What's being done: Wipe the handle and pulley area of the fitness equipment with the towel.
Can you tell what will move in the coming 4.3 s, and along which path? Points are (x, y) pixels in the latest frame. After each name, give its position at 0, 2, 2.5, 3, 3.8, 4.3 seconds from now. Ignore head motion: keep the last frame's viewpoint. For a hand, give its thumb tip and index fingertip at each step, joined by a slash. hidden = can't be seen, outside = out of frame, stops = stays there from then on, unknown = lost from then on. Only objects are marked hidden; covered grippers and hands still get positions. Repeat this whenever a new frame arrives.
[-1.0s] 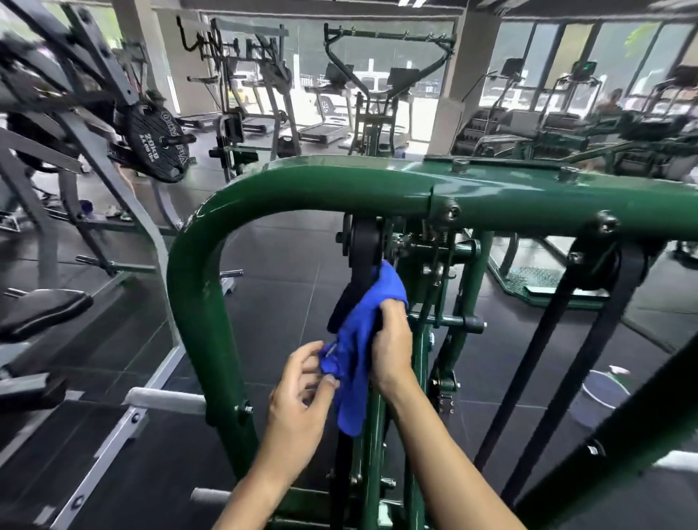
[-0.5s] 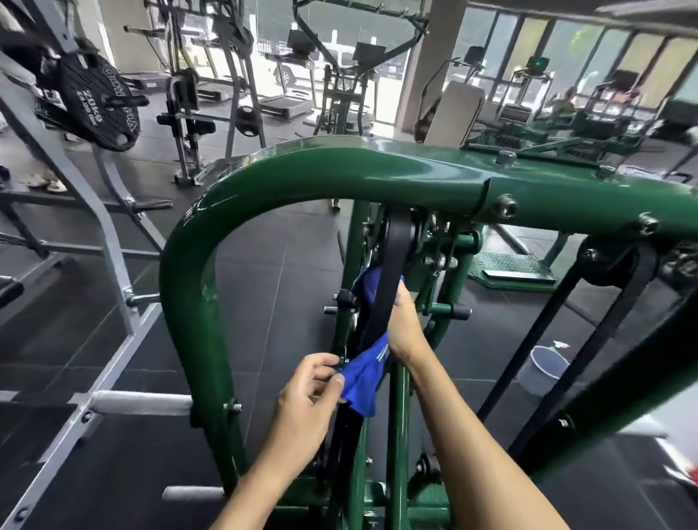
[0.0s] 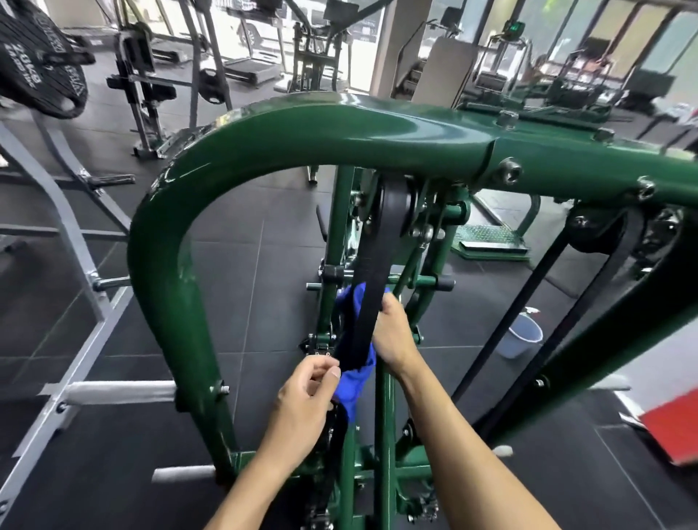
blue towel: (356, 361) hidden (418, 223) (424, 220) (452, 256) (423, 285)

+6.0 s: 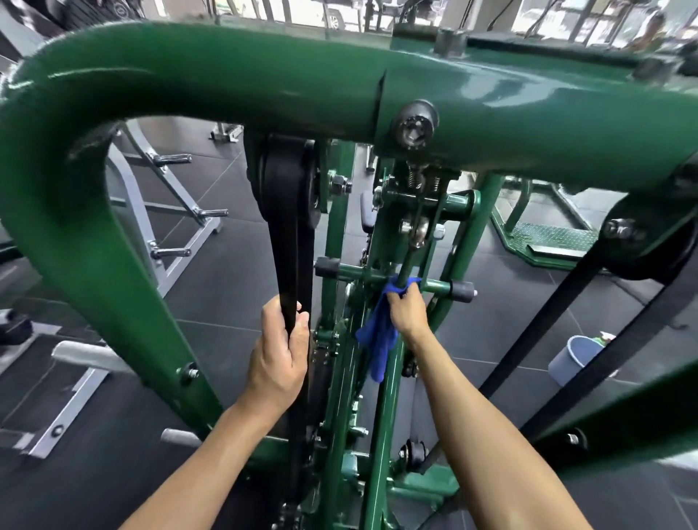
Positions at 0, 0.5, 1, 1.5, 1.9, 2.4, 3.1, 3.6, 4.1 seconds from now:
blue towel: (380, 326) (377, 312) (372, 330) (358, 305) (349, 308) (347, 252) (339, 286) (360, 286) (347, 308)
left hand: (300, 316)/(296, 305) (303, 315)/(300, 307) (306, 311)/(302, 303) (327, 295)/(288, 284) (322, 265)/(289, 262) (308, 271)/(292, 268) stops
right hand: (392, 291)/(392, 290) (398, 278)/(398, 276) (392, 308)/(384, 309) (376, 281)/(372, 279) (371, 273)/(365, 273) (327, 262)/(326, 253) (340, 294)/(351, 265) (365, 295)/(383, 272) (361, 288)/(370, 266)

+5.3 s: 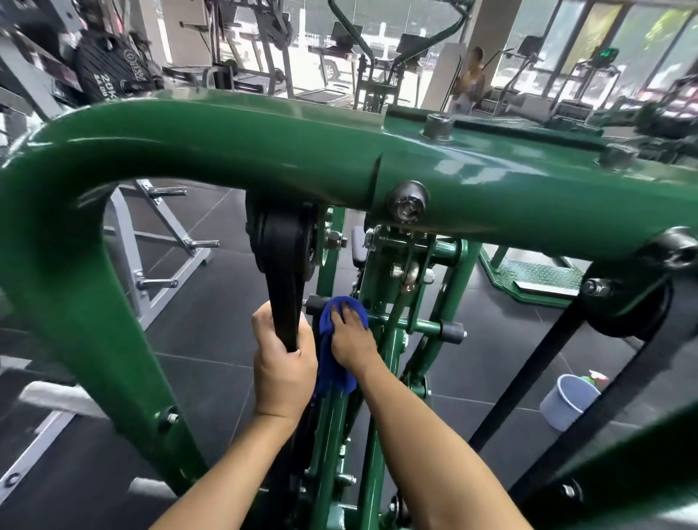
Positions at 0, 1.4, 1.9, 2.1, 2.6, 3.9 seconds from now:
blue towel: (329, 344) (400, 359) (370, 385) (376, 372) (362, 387) outside
left hand: (300, 317)/(284, 313) (297, 314)/(282, 310) (296, 313)/(284, 312) (296, 313)/(285, 312) (299, 315)/(284, 309) outside
right hand: (339, 332)/(336, 305) (411, 343)/(409, 326) (381, 352)/(385, 335) (382, 335)/(381, 335) (390, 357)/(381, 351) outside

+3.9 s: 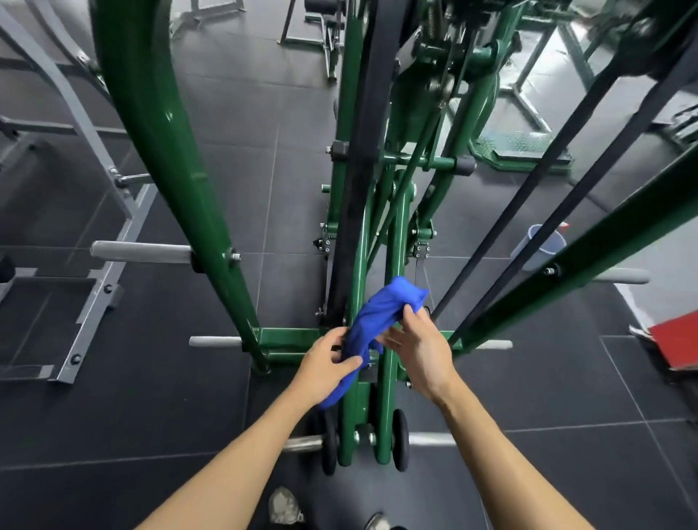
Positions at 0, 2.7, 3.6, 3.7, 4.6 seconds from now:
blue towel: (374, 322) (364, 217) (361, 226) (363, 248) (392, 250)
left hand: (360, 361)/(355, 336) (364, 221)/(364, 219) (362, 230)/(366, 226) (359, 251)/(359, 246) (391, 283)/(396, 260)
right hand: (404, 307)/(388, 296) (361, 219)/(372, 207) (366, 239)/(368, 237) (367, 265)/(368, 262) (397, 258)/(404, 250)

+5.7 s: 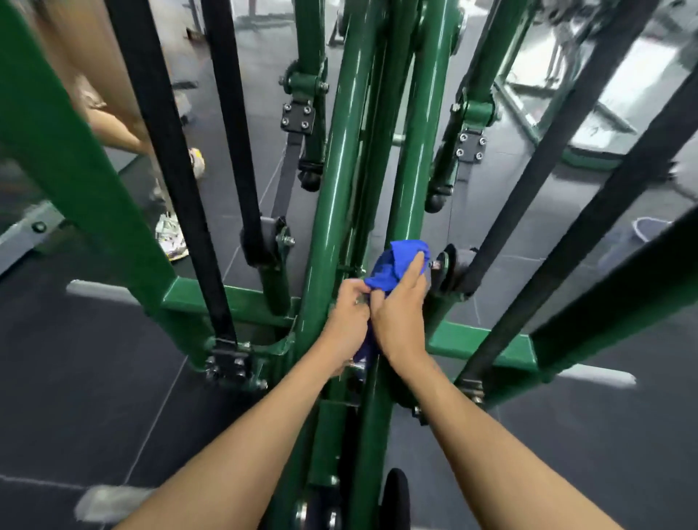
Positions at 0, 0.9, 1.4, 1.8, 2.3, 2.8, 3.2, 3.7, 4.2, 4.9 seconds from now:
blue towel: (393, 271) (383, 311) (369, 360) (352, 421) (352, 498) (355, 525) (355, 460) (316, 367) (311, 300) (328, 247)
left hand: (363, 312)/(371, 296) (367, 350)/(370, 338) (355, 422)/(355, 392) (348, 454)/(354, 425) (357, 518)/(348, 482) outside/(344, 529) (363, 477)/(354, 451) (291, 404)/(302, 359) (247, 322)/(202, 289) (259, 298)/(224, 266)
right hand: (381, 289)/(424, 254) (368, 328)/(412, 306) (355, 384)/(375, 349) (363, 416)/(367, 375) (371, 498)/(361, 486) (380, 506)/(382, 495) (374, 441)/(373, 427) (301, 395)/(321, 353) (307, 291)/(334, 276) (302, 255)/(348, 226)

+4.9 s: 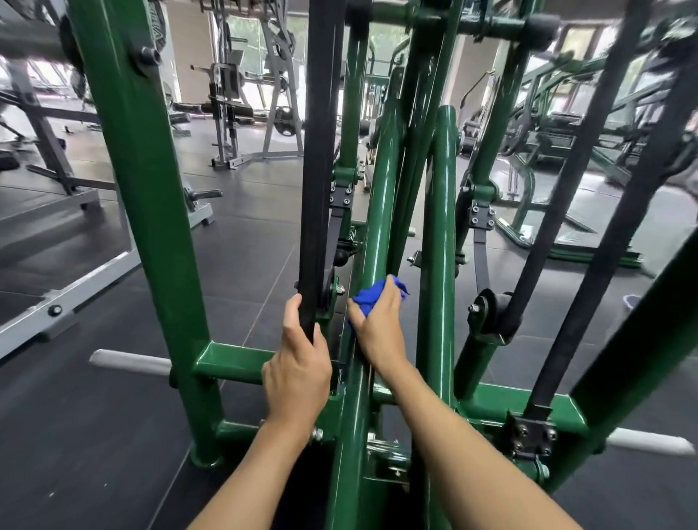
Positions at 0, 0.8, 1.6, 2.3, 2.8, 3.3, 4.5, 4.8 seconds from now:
blue towel: (374, 294) (377, 274) (356, 506) outside (369, 526) outside (372, 469) (366, 486)
left hand: (321, 333)/(296, 298) (319, 336)/(296, 301) (309, 337)/(289, 299) (310, 341)/(290, 300) (309, 339)/(290, 301) (307, 338)/(288, 300) (342, 523)/(318, 494) (345, 524)/(325, 499)
right hand: (352, 301)/(391, 276) (357, 278)/(379, 277) (335, 516)/(353, 480) outside/(345, 509) outside/(347, 517) outside outside/(369, 477) (364, 509)/(359, 462)

